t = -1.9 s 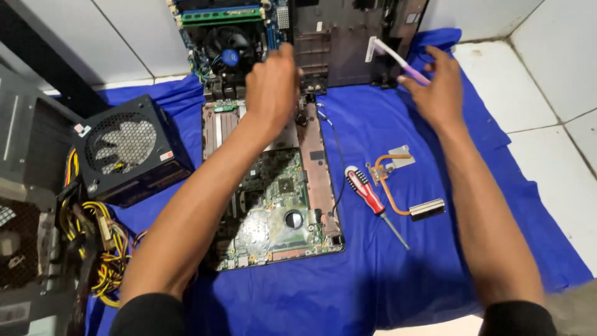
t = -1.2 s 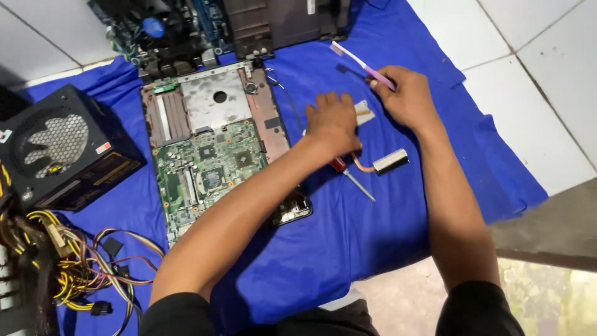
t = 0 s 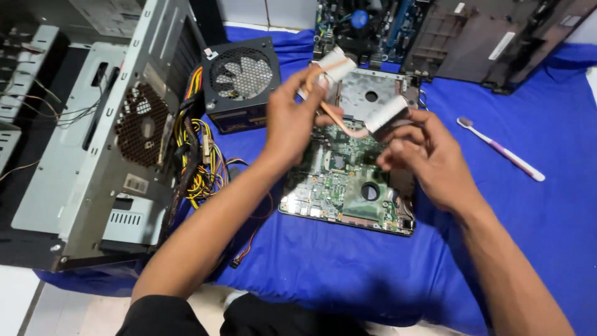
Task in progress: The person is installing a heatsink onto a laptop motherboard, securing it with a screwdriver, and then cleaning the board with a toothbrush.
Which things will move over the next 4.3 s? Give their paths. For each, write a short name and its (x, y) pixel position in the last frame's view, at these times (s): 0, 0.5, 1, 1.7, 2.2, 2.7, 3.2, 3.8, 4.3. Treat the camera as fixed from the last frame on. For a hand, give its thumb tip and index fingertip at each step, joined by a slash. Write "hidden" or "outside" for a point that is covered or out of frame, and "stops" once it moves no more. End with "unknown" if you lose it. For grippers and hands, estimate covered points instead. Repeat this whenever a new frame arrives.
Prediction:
copper heatsink with silver fins: (326, 107) (365, 163) (358, 184) (352, 190) (348, 192) (348, 193) (353, 189) (356, 193) (353, 188)
left hand: (323, 88)/(318, 66) (341, 143)/(339, 150) (331, 160)/(319, 168) (326, 167)/(316, 170) (303, 149)/(305, 138) (317, 150)/(317, 145) (320, 141)/(323, 140) (322, 148)/(329, 144) (309, 138)/(314, 131)
right hand: (397, 147)/(399, 113) (420, 149)/(410, 132) (403, 166)/(405, 150) (402, 171)/(405, 157) (392, 199)/(392, 150) (397, 192)/(399, 152) (407, 185)/(409, 149) (410, 192)/(408, 157) (396, 185)/(398, 154)

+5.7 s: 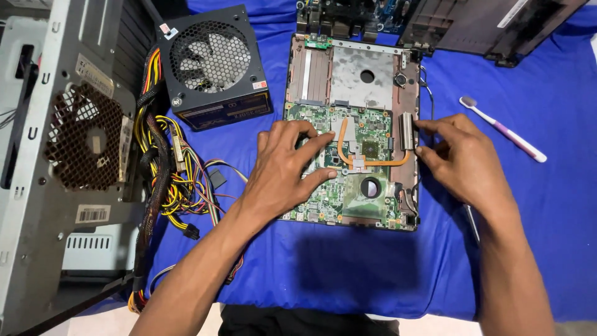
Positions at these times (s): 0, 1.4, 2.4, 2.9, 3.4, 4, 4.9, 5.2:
copper heatsink with silver fins: (366, 162) (354, 158) (367, 158) (387, 150) (356, 164) (342, 163) stops
left hand: (334, 173)/(331, 137) (327, 167)/(325, 130) (308, 153)/(306, 125) (306, 152)/(304, 124) (322, 166)/(321, 152) (322, 162)/(326, 140) (330, 180)/(338, 142) (329, 177)/(337, 145)
right hand: (426, 154)/(419, 126) (408, 159)/(404, 113) (430, 160)/(433, 109) (439, 152)/(444, 105) (411, 165)/(415, 114) (402, 194)/(408, 175) (400, 226)/(400, 214) (400, 228)/(399, 214)

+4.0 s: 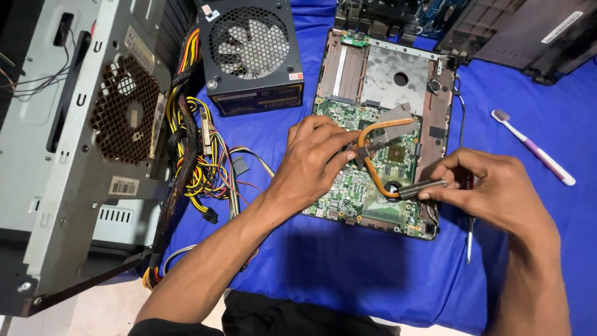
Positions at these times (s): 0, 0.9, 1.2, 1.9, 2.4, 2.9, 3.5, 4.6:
copper heatsink with silver fins: (368, 161) (367, 164) (366, 165) (363, 172) stops
left hand: (350, 157)/(357, 136) (355, 176)/(367, 139) (354, 173)/(367, 142) (350, 176)/(364, 148) (349, 172)/(356, 144) (347, 172)/(354, 140) (346, 174)/(354, 141) (344, 174)/(350, 143)
right hand: (426, 197)/(433, 179) (419, 229)/(420, 217) (419, 231)/(419, 217) (404, 240)/(408, 226) (407, 173)/(408, 148) (403, 167)/(404, 148) (402, 170)/(405, 141) (408, 172)/(413, 144)

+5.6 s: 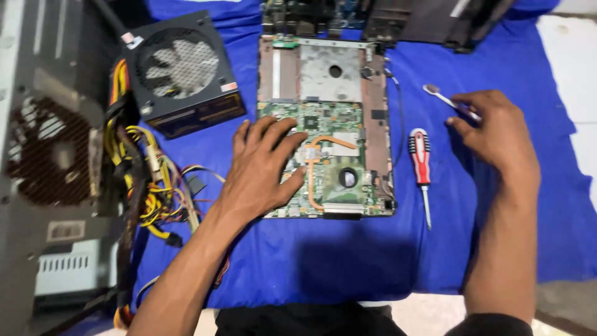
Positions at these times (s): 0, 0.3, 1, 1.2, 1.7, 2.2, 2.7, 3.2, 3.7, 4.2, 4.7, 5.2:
red and white screwdriver: (422, 173) (422, 173) (422, 173) (414, 172) (415, 171) (414, 171) (415, 172) (419, 168) (390, 119) (341, 131) (340, 134) (345, 130)
left hand: (301, 172)/(303, 135) (301, 170)/(304, 136) (293, 165)/(299, 139) (293, 162)/(298, 137) (287, 176)/(303, 145) (295, 170)/(304, 143) (297, 168)/(302, 144) (292, 165)/(299, 146) stops
right hand: (453, 125)/(457, 99) (440, 140)/(446, 142) (425, 138)/(429, 135) (403, 142)/(413, 141) (399, 149)/(417, 141) (397, 147)/(414, 140) (398, 149)/(414, 141) (411, 143)/(419, 131) (416, 109)/(444, 78) (350, 129)/(369, 95) (347, 131)/(365, 98) (356, 124)/(374, 94)

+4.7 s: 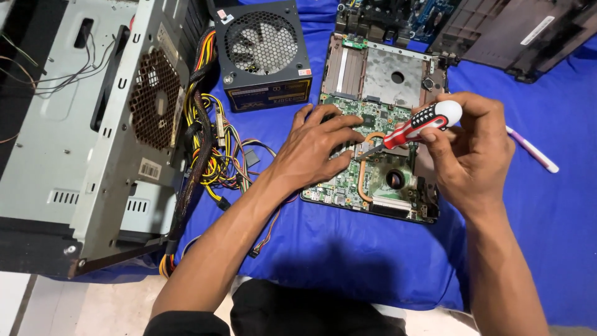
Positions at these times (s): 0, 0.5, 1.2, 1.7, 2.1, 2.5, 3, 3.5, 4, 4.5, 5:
red and white screwdriver: (408, 132) (413, 129) (410, 130) (408, 131) (405, 133) (384, 137) (392, 131) (395, 124) (394, 131) (387, 136) (390, 129)
right hand: (422, 128)/(448, 99) (433, 123)/(458, 98) (423, 125)/(451, 99) (424, 129)/(452, 101) (417, 132)/(440, 91) (399, 145)/(392, 98) (406, 137)/(407, 81) (413, 126)/(415, 62) (407, 127)/(404, 79) (388, 148)/(392, 93) (404, 135)/(400, 81)

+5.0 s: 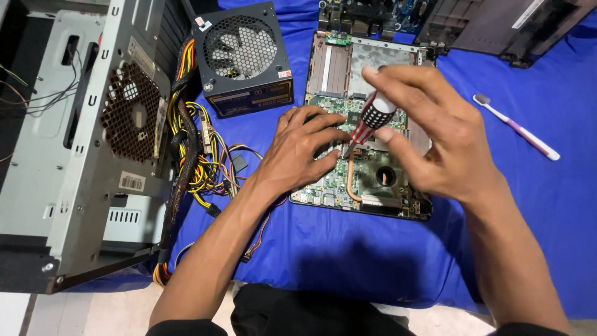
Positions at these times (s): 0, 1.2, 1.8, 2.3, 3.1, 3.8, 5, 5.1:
red and white screwdriver: (367, 126) (368, 125) (369, 124) (370, 125) (368, 123) (372, 126) (424, 116) (422, 118)
left hand: (335, 155)/(346, 138) (335, 154)/(345, 139) (334, 155)/(346, 137) (334, 155)/(347, 138) (335, 155)/(345, 139) (334, 155)/(345, 139) (343, 156)/(356, 142) (343, 160)/(356, 145)
right hand: (382, 131)/(370, 75) (378, 125)/(375, 65) (385, 113)/(378, 66) (370, 123)/(378, 65) (364, 137)/(370, 71) (354, 140)/(365, 83) (422, 116)/(473, 55) (417, 121)/(470, 59)

